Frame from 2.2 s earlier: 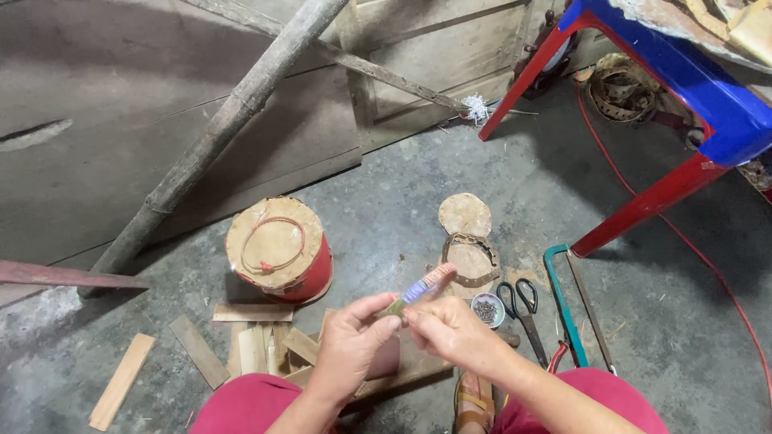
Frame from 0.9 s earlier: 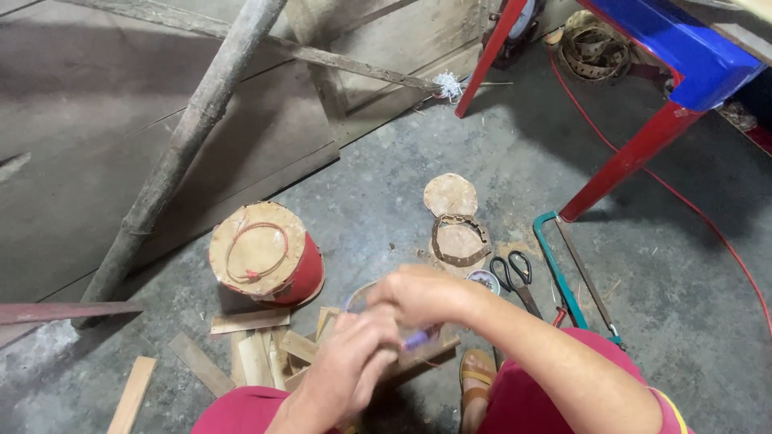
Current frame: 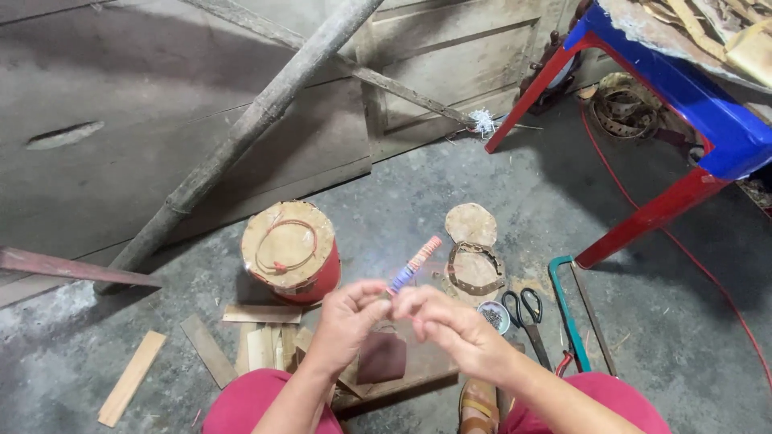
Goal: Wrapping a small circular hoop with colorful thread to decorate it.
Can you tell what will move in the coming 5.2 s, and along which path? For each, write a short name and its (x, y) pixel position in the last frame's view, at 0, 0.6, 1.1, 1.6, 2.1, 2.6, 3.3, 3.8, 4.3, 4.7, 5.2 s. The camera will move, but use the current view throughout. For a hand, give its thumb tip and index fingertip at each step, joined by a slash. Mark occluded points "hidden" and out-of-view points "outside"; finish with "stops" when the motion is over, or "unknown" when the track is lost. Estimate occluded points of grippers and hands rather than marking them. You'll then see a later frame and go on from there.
small thread-wrapped bamboo hoop: (407, 272) (397, 274) (422, 314) (406, 318) (401, 288) (440, 296) (420, 284) (421, 287) (421, 323) (421, 343) (402, 291)
red wrapping thread: (404, 311) (394, 275) (414, 320) (406, 317) (376, 276) (400, 306) (431, 311) (438, 306) (427, 339) (461, 375) (394, 320)
left hand: (390, 304)/(393, 289) (408, 314)/(411, 316) (437, 353)/(413, 363) (431, 355)/(429, 334) (384, 312)/(392, 303) (392, 306)/(392, 299) (407, 320)/(410, 332) (419, 314)/(417, 328) (458, 379)/(437, 373) (433, 368)/(425, 361) (377, 294)/(378, 305)
right hand: (425, 325)/(423, 347) (421, 337)/(412, 345) (404, 289)/(413, 299) (387, 294)/(398, 307) (402, 266)/(391, 248) (399, 308)/(400, 328) (458, 301)/(460, 329) (465, 323)/(462, 350) (412, 320)/(432, 333) (396, 322)/(415, 337) (390, 347)/(384, 329)

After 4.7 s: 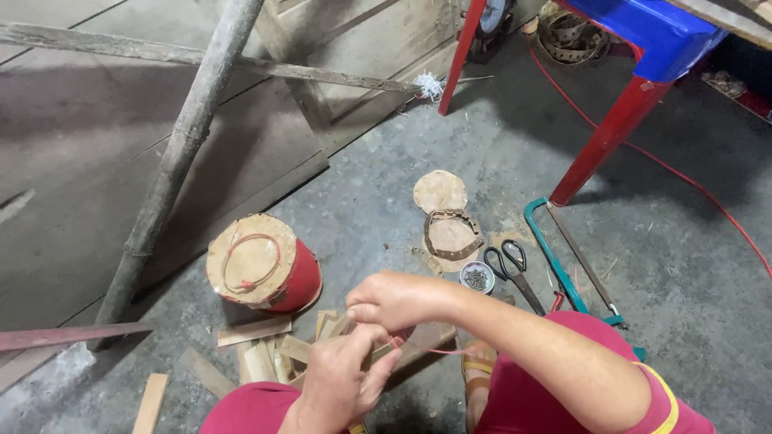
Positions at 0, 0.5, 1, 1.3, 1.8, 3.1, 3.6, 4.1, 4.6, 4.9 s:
small thread-wrapped bamboo hoop: (376, 328) (354, 282) (309, 265) (332, 262) (361, 279) (351, 301) (351, 289) (350, 281) (360, 294) (360, 322)
red wrapping thread: (425, 348) (350, 312) (335, 311) (347, 306) (356, 321) (335, 237) (330, 308) (336, 303) (347, 316) (374, 326)
left hand: (393, 350)/(384, 345) (328, 291)/(333, 302) (309, 283)/(314, 283) (335, 283)/(337, 285) (354, 302)/(358, 321) (347, 311)/(346, 311) (321, 286)/(323, 299) (339, 310)/(351, 307) (347, 316)/(355, 311) (393, 349)/(376, 355)
right hand: (351, 314)/(373, 323) (350, 340)/(344, 323) (395, 313)/(379, 276) (362, 326)/(360, 338) (394, 275)/(412, 304) (379, 199)/(368, 209) (341, 318)/(356, 328) (350, 297)/(368, 320) (351, 338)/(371, 357) (366, 312)/(376, 325)

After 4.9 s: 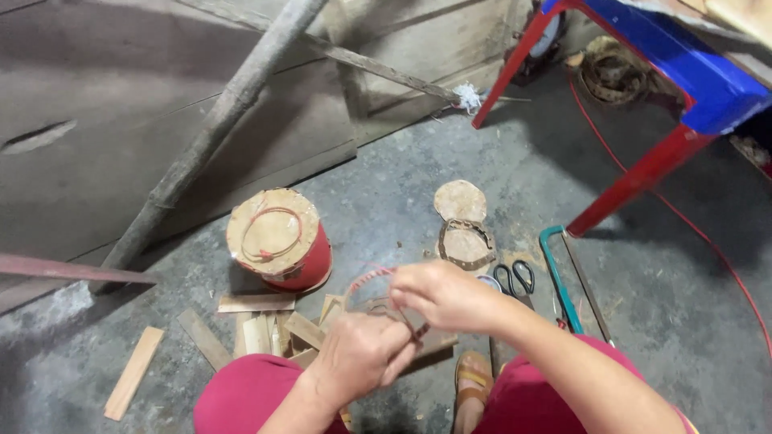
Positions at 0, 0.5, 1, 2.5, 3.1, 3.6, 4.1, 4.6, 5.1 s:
small thread-wrapped bamboo hoop: (386, 307) (386, 296) (359, 278) (406, 301) (349, 274) (364, 293) (389, 319) (381, 281) (388, 301)
red wrapping thread: (399, 313) (378, 270) (344, 298) (373, 293) (369, 322) (380, 318) (410, 348) (429, 242) (397, 307)
left hand: (415, 339)/(396, 341) (389, 313)/(386, 315) (320, 263)/(320, 278) (368, 280)/(367, 295) (361, 302)/(365, 300) (391, 325)/(375, 331) (407, 350)/(398, 345) (352, 278)/(346, 290) (371, 301)/(382, 328)
right hand: (393, 298)/(400, 313) (395, 258)/(395, 262) (363, 327)/(358, 321) (389, 301)/(379, 310) (382, 329)/(379, 345) (384, 367)/(394, 374) (371, 315)/(380, 332) (373, 307)/(371, 297) (404, 286)/(382, 306)

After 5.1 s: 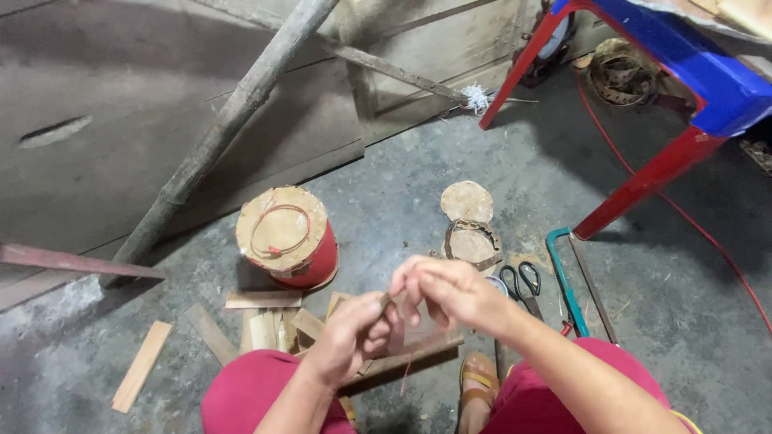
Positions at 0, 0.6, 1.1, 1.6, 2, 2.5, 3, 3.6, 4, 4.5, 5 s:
small thread-wrapped bamboo hoop: (396, 297) (385, 280) (404, 326) (357, 290) (388, 286) (398, 293) (396, 279) (390, 308) (394, 290) (332, 261) (384, 270)
red wrapping thread: (407, 301) (404, 311) (400, 328) (486, 218) (363, 307) (397, 284) (330, 272) (409, 325) (401, 266) (355, 351) (386, 309)
left hand: (379, 296)/(389, 323) (400, 321)/(394, 325) (427, 357)/(410, 352) (343, 285)/(338, 299) (360, 281)/(354, 295) (388, 305)/(410, 320) (385, 306)/(374, 335) (426, 347)/(412, 345) (384, 305)/(385, 301) (311, 263)/(312, 273) (378, 289)/(375, 296)
right hand: (414, 280)/(392, 300) (406, 361)/(418, 364) (381, 305)/(392, 322) (526, 159)/(527, 148) (374, 314)/(378, 321) (419, 276)/(423, 299) (405, 331)/(413, 351) (393, 302)/(411, 312) (415, 262)/(400, 259) (421, 433)/(433, 429) (385, 328)/(377, 302)

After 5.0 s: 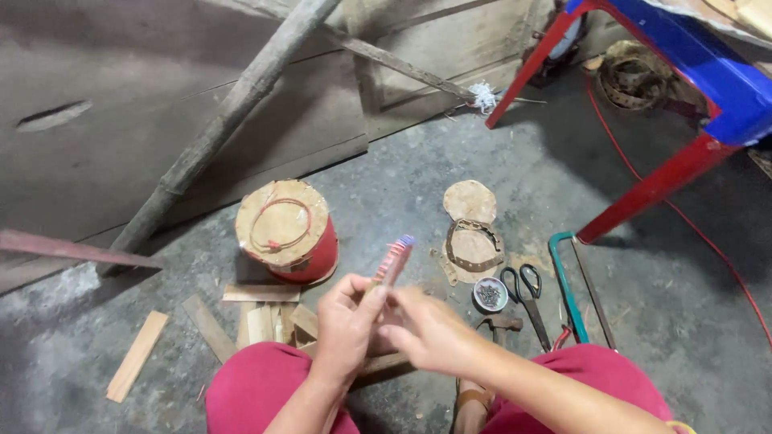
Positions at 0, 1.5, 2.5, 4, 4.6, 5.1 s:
small thread-wrapped bamboo hoop: (388, 268) (389, 306) (384, 272) (392, 305) (385, 299) (329, 258)
red wrapping thread: (388, 307) (413, 345) (373, 308) (416, 339) (381, 339) (351, 347)
left hand: (382, 286)/(378, 294) (414, 360)/(398, 361) (363, 280)/(358, 292) (420, 360)/(402, 366) (368, 294)/(365, 303) (309, 266)/(307, 276)
right hand: (387, 327)/(379, 299) (396, 324)/(408, 349) (379, 334)/(389, 325) (397, 310)/(405, 323) (427, 258)/(415, 263) (415, 413)/(420, 418)

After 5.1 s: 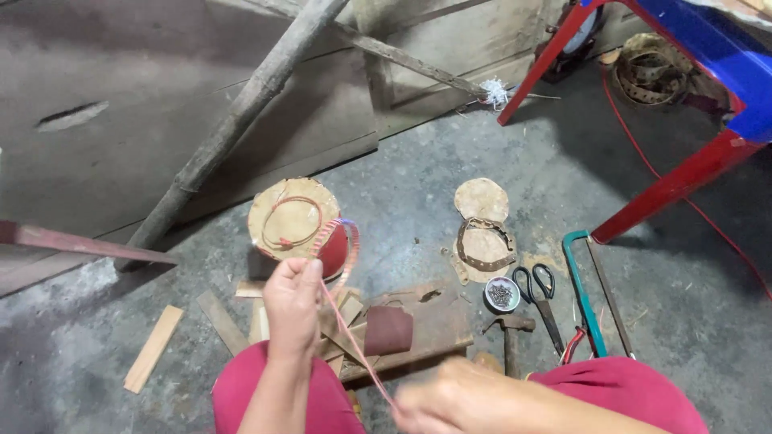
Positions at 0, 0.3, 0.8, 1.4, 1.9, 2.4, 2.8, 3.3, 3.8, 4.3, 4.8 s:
small thread-wrapped bamboo hoop: (334, 254) (367, 276) (410, 286) (408, 292) (407, 328) (404, 321) (398, 301) (425, 318) (430, 337) (429, 338) (417, 312)
red wrapping thread: (356, 344) (369, 350) (388, 327) (412, 309) (418, 338) (412, 333) (412, 280) (400, 311) (417, 341) (415, 369) (404, 355)
left hand: (315, 263)/(313, 273) (332, 270)/(326, 290) (396, 293)/(390, 305) (405, 312)/(415, 302) (435, 361)/(426, 365) (438, 366)/(428, 349) (388, 302)/(386, 304) (380, 292)/(385, 296) (410, 343)/(414, 335) (418, 343)/(428, 343) (405, 321)/(401, 339)
right hand: (420, 411)/(425, 416) (460, 300)/(445, 272) (407, 343)/(414, 352) (417, 344)/(422, 353) (416, 337)/(435, 353) (400, 311)/(417, 333) (438, 288)/(422, 285) (410, 323)/(420, 338) (424, 355)/(442, 365) (424, 395)/(439, 402) (408, 408)/(426, 413)

